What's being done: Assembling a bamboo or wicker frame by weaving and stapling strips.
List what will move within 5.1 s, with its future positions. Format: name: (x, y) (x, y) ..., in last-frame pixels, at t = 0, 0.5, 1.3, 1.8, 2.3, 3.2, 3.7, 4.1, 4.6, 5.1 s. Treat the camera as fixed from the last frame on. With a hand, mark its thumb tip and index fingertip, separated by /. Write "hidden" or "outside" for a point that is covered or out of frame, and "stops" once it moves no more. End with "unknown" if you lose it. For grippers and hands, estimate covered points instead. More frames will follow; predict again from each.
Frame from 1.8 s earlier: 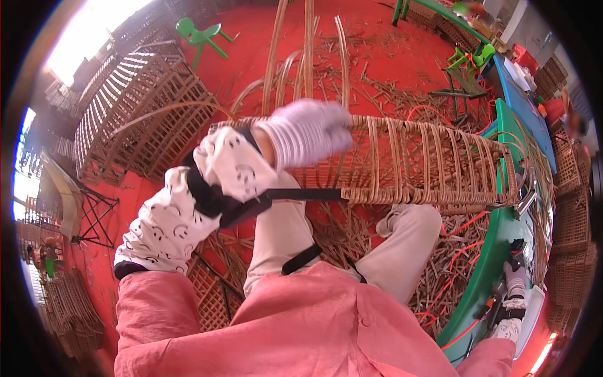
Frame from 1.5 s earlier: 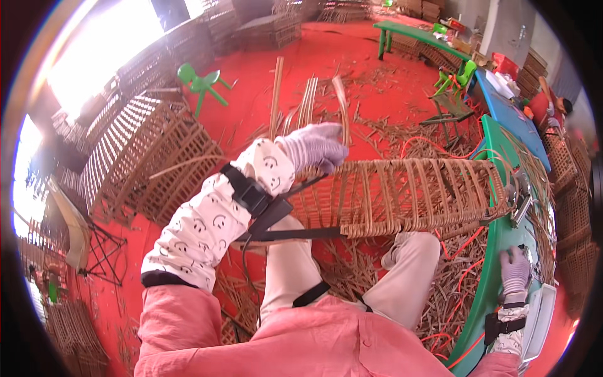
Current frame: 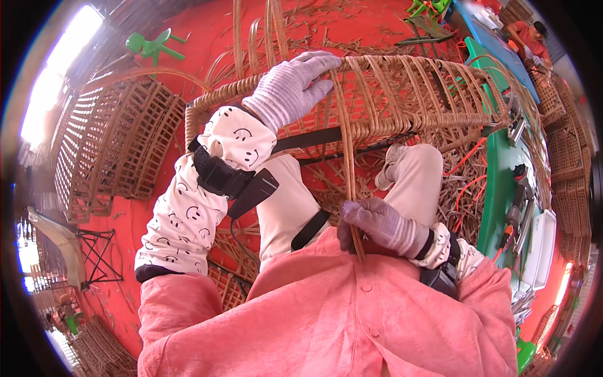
woven wicker frame: (356, 102) (349, 105) (347, 112) (349, 111) (342, 109) (336, 108) (331, 110) stops
tan wicker strip: (347, 156) (341, 119) (339, 153) (327, 122) (330, 157) (333, 113) (326, 123) (332, 151) stops
left hand: (327, 82)/(334, 62) (321, 141)/(332, 134) (326, 135)/(319, 141) (326, 138)/(323, 141) (312, 163)/(327, 148) (337, 128)/(328, 127) (319, 92)/(322, 109) (327, 194)/(334, 180) (317, 198)/(331, 185) (289, 147)/(291, 138)
right hand: (342, 202)/(344, 232) (325, 119)/(320, 125) (330, 178)/(326, 180) (326, 128)/(323, 124) (336, 172)/(336, 190) (325, 104)/(347, 110) (333, 120)/(352, 125) (333, 128)/(343, 110) (330, 162)/(335, 140) (322, 159)/(344, 139)

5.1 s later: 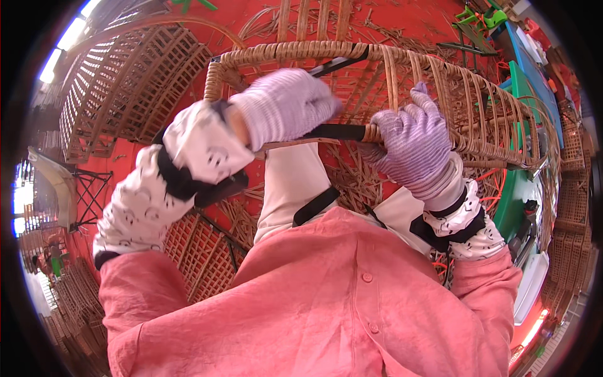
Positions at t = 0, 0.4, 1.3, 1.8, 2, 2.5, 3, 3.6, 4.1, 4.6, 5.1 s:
woven wicker frame: (379, 96) (380, 95) (379, 96) (388, 95) (417, 96) (425, 88) (425, 90) (413, 100) (384, 100) (374, 97) (382, 98)
tan wicker strip: (371, 134) (369, 133) (369, 136) (382, 144) (363, 129) (371, 103) (373, 133) (361, 140) (376, 140) (376, 139) (372, 133)
left hand: (327, 120)/(330, 111) (338, 137)/(352, 123) (346, 149)/(363, 118) (367, 137)/(377, 117) (366, 131)/(355, 128) (371, 104)/(371, 119) (382, 119)/(374, 137) (360, 177)/(361, 173) (368, 186)/(380, 176) (371, 184)/(378, 176) (330, 125)/(332, 117)
right hand: (358, 142)/(387, 127) (359, 137)/(388, 125) (356, 148)/(382, 126) (368, 147)/(381, 111) (368, 153)/(371, 111) (369, 147)/(378, 109) (362, 149)/(377, 127) (372, 146)/(374, 121) (382, 152)/(374, 129) (364, 153)/(373, 130) (373, 136)/(382, 121)

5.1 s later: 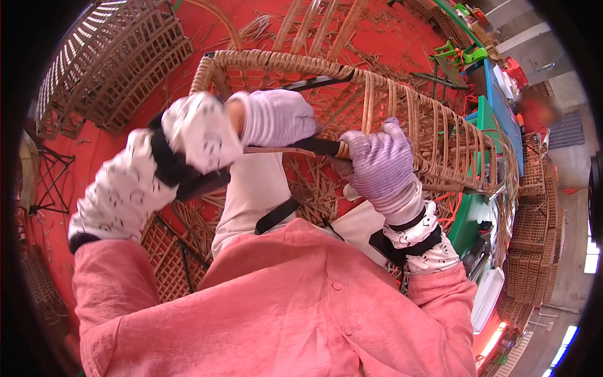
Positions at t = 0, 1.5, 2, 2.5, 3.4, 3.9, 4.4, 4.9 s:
woven wicker frame: (358, 118) (402, 124) (396, 128) (381, 125) (346, 118) (329, 107) stops
gray pneumatic staple gun: (482, 243) (482, 243) (482, 243) (474, 250) (524, 201) (465, 162) (471, 178) (461, 169)
tan wicker strip: (344, 149) (339, 150) (341, 147) (319, 153) (354, 154) (363, 156) hidden hidden
left hand: (306, 135)/(308, 129) (326, 163)/(328, 146) (319, 151)/(328, 137) (300, 157)/(307, 140) (326, 166)/(333, 153) (324, 165)/(337, 151) (325, 166)/(335, 154) (319, 139)/(337, 113)
right hand: (344, 151)/(354, 139) (378, 158)/(411, 124) (498, 251)/(496, 247) (473, 242)/(478, 243) (521, 248)/(519, 227) (465, 211)/(470, 182) (473, 230)/(476, 206) (460, 230)/(455, 205)

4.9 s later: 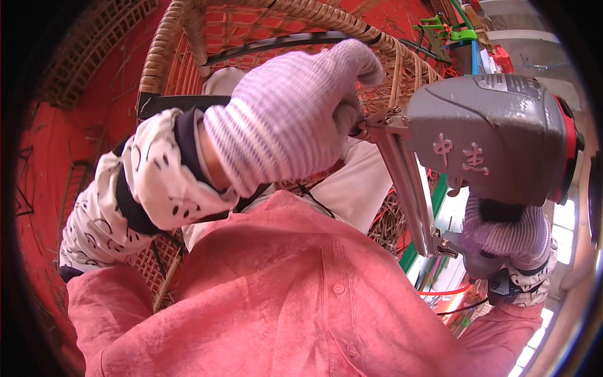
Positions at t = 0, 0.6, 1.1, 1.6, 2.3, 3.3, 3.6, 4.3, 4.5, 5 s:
woven wicker frame: (344, 68) (331, 74) (373, 67) (392, 84) (404, 87) (418, 94) (407, 86) (415, 86) (422, 97) (441, 110)
gray pneumatic staple gun: (476, 160) (470, 167) (497, 209) (453, 218) stops
left hand: (327, 107)/(358, 78) (337, 107)/(363, 99) (343, 122)/(336, 97) (345, 129)/(323, 99) (328, 121)/(318, 85) (308, 113)/(316, 82) (308, 112)/(311, 79) (236, 119)/(297, 60) (268, 97)/(319, 50) (314, 58)/(346, 33)
right hand: (470, 223)/(464, 194) (469, 232)/(459, 201) (483, 233)/(483, 219) (438, 220)/(450, 222) unknown

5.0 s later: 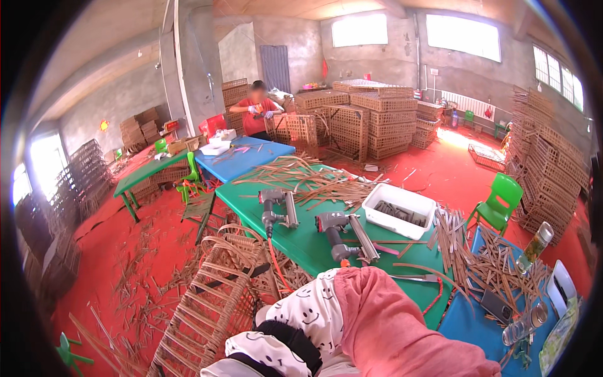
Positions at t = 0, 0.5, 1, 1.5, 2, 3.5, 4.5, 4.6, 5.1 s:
woven wicker frame: (205, 311) (188, 352) (188, 359) (184, 365) (185, 367) (195, 360) outside stops
tan wicker strip: (99, 349) (99, 349) (116, 327) outside outside outside outside outside outside
left hand: outside outside (146, 351)/(145, 358) outside/(166, 373) outside/(175, 375) outside outside outside outside
right hand: outside (220, 336)/(206, 328) (217, 332)/(202, 322) (216, 333)/(203, 323) outside outside outside outside outside

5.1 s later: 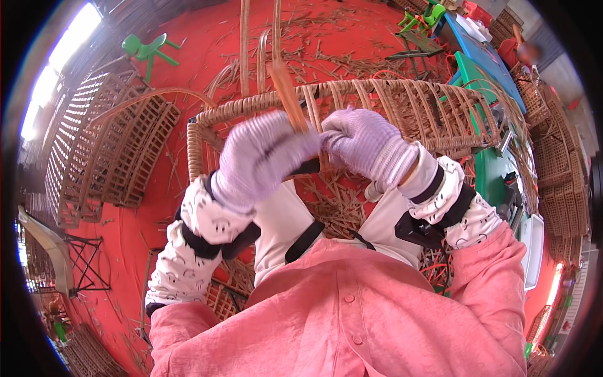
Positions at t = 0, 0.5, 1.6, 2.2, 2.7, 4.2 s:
woven wicker frame: (347, 124) (339, 133) (378, 115) (335, 130) (336, 131) (392, 113)
tan wicker strip: (292, 104) (314, 203) (299, 141) (296, 152) (313, 171) hidden
left hand: (312, 144)/(314, 141) (307, 217)/(316, 206) (282, 171)/(295, 153) (303, 167)/(304, 161) (303, 218)/(311, 208) (273, 163)/(276, 162)
right hand: (318, 145)/(329, 148) (315, 185)/(312, 158) (311, 170)/(312, 161) (312, 179)/(313, 149) (308, 189)/(313, 157) (291, 177)/(303, 166)

